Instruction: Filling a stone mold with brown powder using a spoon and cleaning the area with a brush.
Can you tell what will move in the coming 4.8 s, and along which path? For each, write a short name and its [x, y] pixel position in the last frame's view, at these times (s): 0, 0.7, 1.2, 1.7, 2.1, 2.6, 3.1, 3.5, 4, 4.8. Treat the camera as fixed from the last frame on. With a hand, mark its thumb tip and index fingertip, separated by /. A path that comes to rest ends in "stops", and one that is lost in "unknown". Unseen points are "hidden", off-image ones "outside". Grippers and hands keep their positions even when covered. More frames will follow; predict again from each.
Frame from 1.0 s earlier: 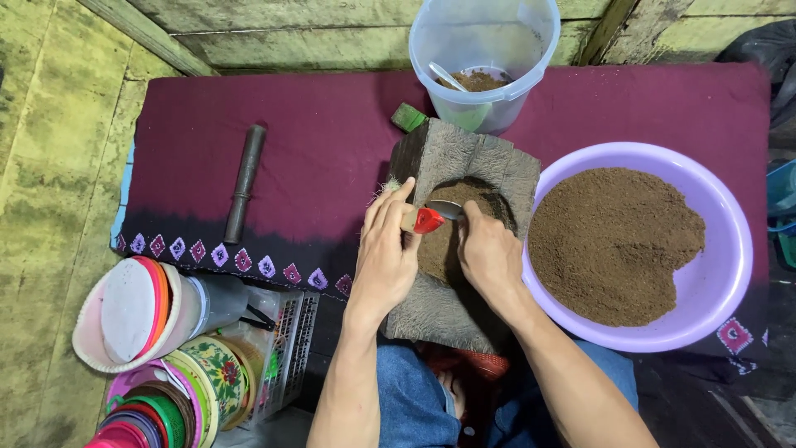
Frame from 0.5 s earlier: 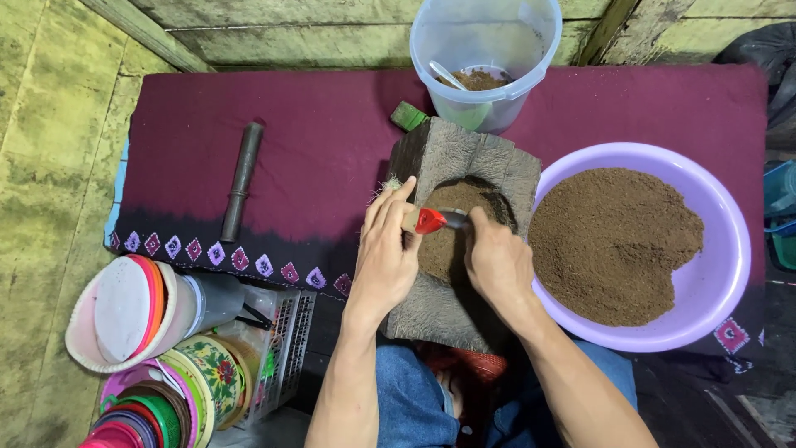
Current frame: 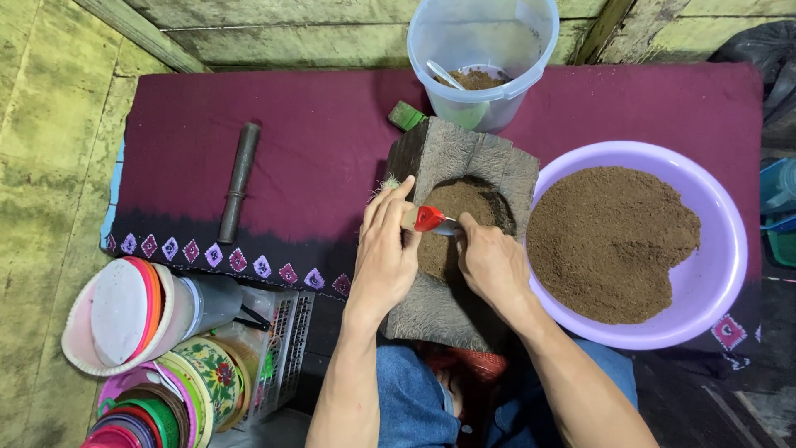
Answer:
metal spoon: [453, 228] [456, 211] [459, 208] [459, 207] [459, 208] [455, 224] [444, 238] [450, 216] stops
right hand: [465, 238]/[465, 239] [467, 224]/[466, 224] [468, 218]/[472, 220] [469, 219]/[474, 222] [468, 220]/[471, 223] [462, 233]/[467, 236] [460, 248]/[455, 247] [463, 231]/[461, 232] [467, 215]/[469, 218] [471, 220]/[463, 225]

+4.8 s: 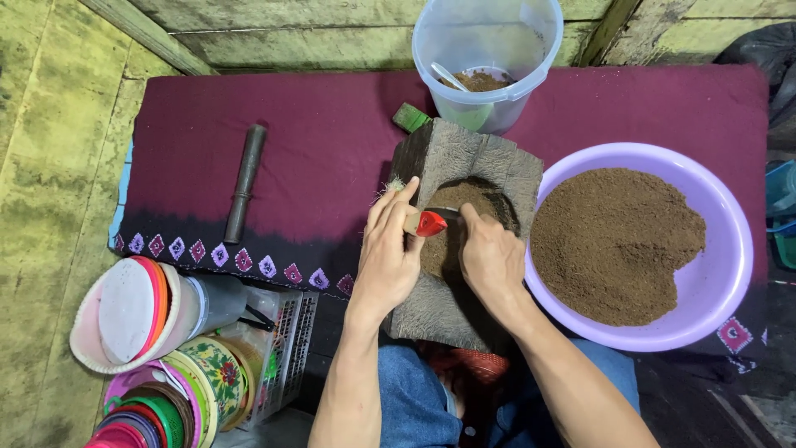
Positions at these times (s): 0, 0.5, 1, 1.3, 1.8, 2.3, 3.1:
metal spoon: [451, 213] [455, 214] [463, 228] [478, 194] [450, 253] [441, 241] [500, 219]
right hand: [473, 222]/[465, 226] [469, 224]/[470, 229] [472, 237]/[476, 239] [494, 212]/[493, 210] [470, 260]/[465, 259] [458, 252]/[454, 248] [525, 226]/[515, 206]

